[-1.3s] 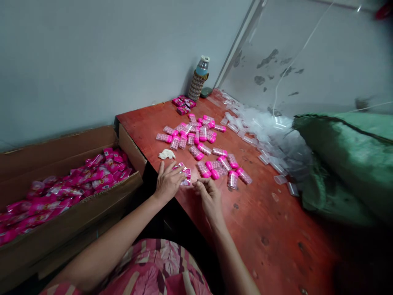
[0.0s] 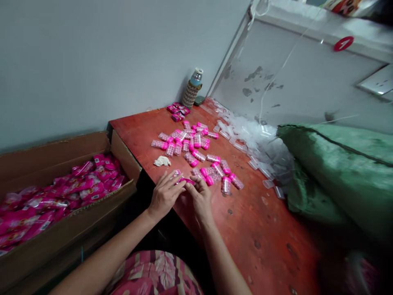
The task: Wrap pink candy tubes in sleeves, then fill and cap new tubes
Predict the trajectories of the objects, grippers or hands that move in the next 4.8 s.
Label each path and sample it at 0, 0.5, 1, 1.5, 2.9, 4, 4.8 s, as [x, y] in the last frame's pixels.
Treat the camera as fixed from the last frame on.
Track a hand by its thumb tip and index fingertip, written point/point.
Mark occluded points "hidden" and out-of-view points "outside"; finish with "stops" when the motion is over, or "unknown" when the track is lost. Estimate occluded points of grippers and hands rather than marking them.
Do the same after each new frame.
pink-capped candy tube: [196, 175] [195, 173] [197, 185] [188, 196] [182, 196] [156, 174] hidden
pink printed sleeve: [185, 181] [181, 193] [175, 190] [167, 183] [177, 182] [154, 172] hidden
left hand: [183, 189]/[186, 180] [182, 191]/[180, 196] [175, 184]/[174, 186] [166, 179]/[166, 179] [181, 185]/[180, 189] [160, 182]/[164, 182] [179, 188]/[180, 181]
right hand: [189, 184]/[191, 178] [193, 176]/[192, 171] [203, 184]/[207, 182] [187, 197]/[187, 195] [180, 202]/[180, 202] [185, 198]/[188, 194] [190, 187]/[193, 180]

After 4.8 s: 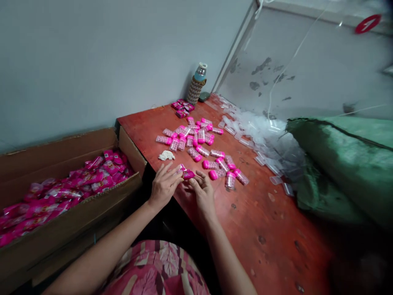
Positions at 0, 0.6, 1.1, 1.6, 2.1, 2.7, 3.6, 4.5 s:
pink-capped candy tube: [217, 174] [217, 174] [217, 174] [217, 174] [215, 173] [188, 193] [187, 189] [187, 184]
pink printed sleeve: [187, 175] [184, 185] [181, 181] [173, 183] [175, 181] [178, 176] [186, 178] [187, 180]
left hand: [182, 181]/[182, 173] [183, 184]/[186, 185] [182, 180]/[179, 183] [175, 179]/[176, 183] [176, 180]/[174, 183] [178, 173]/[178, 174] [187, 176]/[185, 180] [189, 187]/[188, 193]
right hand: [192, 180]/[196, 173] [188, 178]/[192, 173] [223, 174]/[216, 169] [186, 174]/[189, 167] [219, 177]/[218, 170] [185, 198]/[186, 201] [184, 194]/[184, 195] [189, 193]/[194, 186]

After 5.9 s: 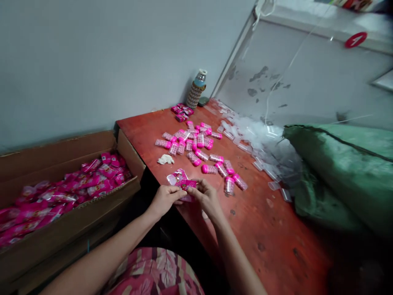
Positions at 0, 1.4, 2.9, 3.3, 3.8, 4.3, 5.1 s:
pink-capped candy tube: [209, 170] [187, 191] hidden hidden hidden hidden hidden
pink-capped candy tube: [229, 186] [229, 186] [229, 186] [229, 186] [229, 186] [227, 182] [188, 198]
pink printed sleeve: [187, 188] [182, 177] hidden hidden hidden hidden hidden
pink printed sleeve: hidden hidden [178, 178] [178, 179] [192, 180] [184, 184] [180, 180]
left hand: [187, 192]/[186, 196] [184, 179]/[182, 184] [162, 178]/[162, 170] [177, 179]/[178, 176] [185, 187]/[187, 177] [184, 188]/[184, 190] [181, 180]/[180, 183]
right hand: [193, 185]/[193, 180] [185, 195]/[184, 197] [191, 193]/[188, 197] [188, 196]/[187, 198] [192, 182]/[196, 175] [219, 177]/[225, 178] [188, 198]/[186, 202]

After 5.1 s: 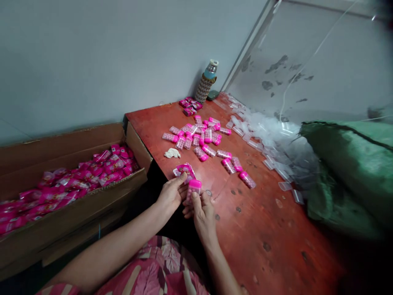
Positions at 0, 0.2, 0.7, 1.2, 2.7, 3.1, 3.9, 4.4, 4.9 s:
pink-capped candy tube: [193, 192] [193, 190] [194, 186] [191, 181] hidden hidden hidden hidden hidden
pink-capped candy tube: [247, 179] [247, 179] [247, 179] [247, 179] [247, 179] [248, 178] [195, 192] [195, 186] [195, 181]
pink printed sleeve: hidden hidden hidden hidden [194, 187] [191, 187] [189, 175] [193, 177] [195, 177]
left hand: [187, 174]/[186, 177] [190, 174]/[188, 181] [195, 180]/[191, 189] [192, 183]/[192, 190] [198, 188]/[196, 193] [195, 186]/[192, 189] [192, 174]/[189, 179] [197, 181]/[193, 185] [198, 185]/[194, 193]
right hand: [194, 192]/[191, 196] [194, 191]/[191, 195] [192, 191]/[190, 194] [194, 193]/[196, 187] [208, 181]/[206, 176] [247, 180]/[248, 181] [193, 194]/[192, 197] stops

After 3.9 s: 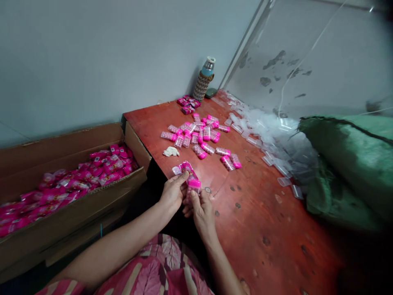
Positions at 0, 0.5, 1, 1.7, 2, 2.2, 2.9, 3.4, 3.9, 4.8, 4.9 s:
pink-capped candy tube: [193, 189] [194, 184] [193, 179] [137, 159] hidden hidden hidden hidden hidden hidden hidden
pink-capped candy tube: [227, 163] [227, 163] [227, 163] [227, 163] [227, 163] [227, 163] [227, 163] [223, 168] [197, 191] [193, 189] [195, 186]
pink printed sleeve: [187, 172] [192, 174] [193, 175] [135, 158] hidden hidden hidden hidden hidden hidden hidden
pink printed sleeve: hidden hidden hidden [185, 170] [185, 170] [185, 169] [190, 183] [186, 178] [191, 174] [195, 173] [197, 174]
left hand: [190, 171]/[188, 176] [196, 178]/[191, 182] [196, 182]/[193, 190] [153, 166]/[163, 164] [184, 173]/[186, 167] [183, 171]/[186, 168] [194, 184]/[192, 189] [187, 174]/[185, 177] [190, 172]/[188, 172] [198, 180]/[195, 187] [199, 183]/[197, 190]
right hand: [192, 191]/[191, 195] [191, 190]/[190, 194] [192, 191]/[191, 192] [194, 189]/[194, 192] [195, 189]/[194, 192] [197, 187]/[196, 189] [200, 176]/[199, 173] [222, 169]/[221, 174] [197, 194]/[195, 198] [194, 191]/[190, 195] [195, 190]/[191, 195]

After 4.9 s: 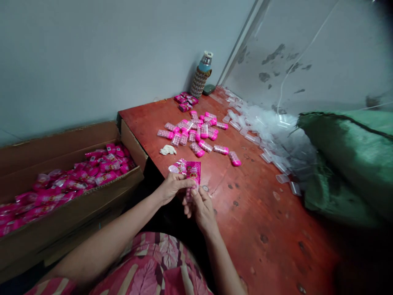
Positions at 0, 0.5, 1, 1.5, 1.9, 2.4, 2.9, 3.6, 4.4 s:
pink-capped candy tube: [235, 159] [235, 159] [235, 159] [235, 159] [235, 159] [235, 157] [228, 172] [187, 186] [191, 180]
pink printed sleeve: hidden hidden [182, 168] [190, 171] [185, 179] [183, 179] [181, 175] [184, 173] [190, 172]
left hand: [196, 182]/[194, 189] [193, 184]/[191, 191] [179, 171]/[180, 163] [184, 173]/[188, 168] [188, 177]/[188, 179] [186, 178]/[184, 180] [181, 168]/[179, 169] [181, 168]/[180, 170] [193, 180]/[191, 187]
right hand: [192, 189]/[188, 194] [192, 189]/[196, 186] [193, 187]/[192, 187] [194, 176]/[199, 169] [190, 175]/[191, 168] [236, 156]/[230, 149] [228, 179]/[230, 176] [186, 192]/[183, 200] [189, 187]/[184, 194]

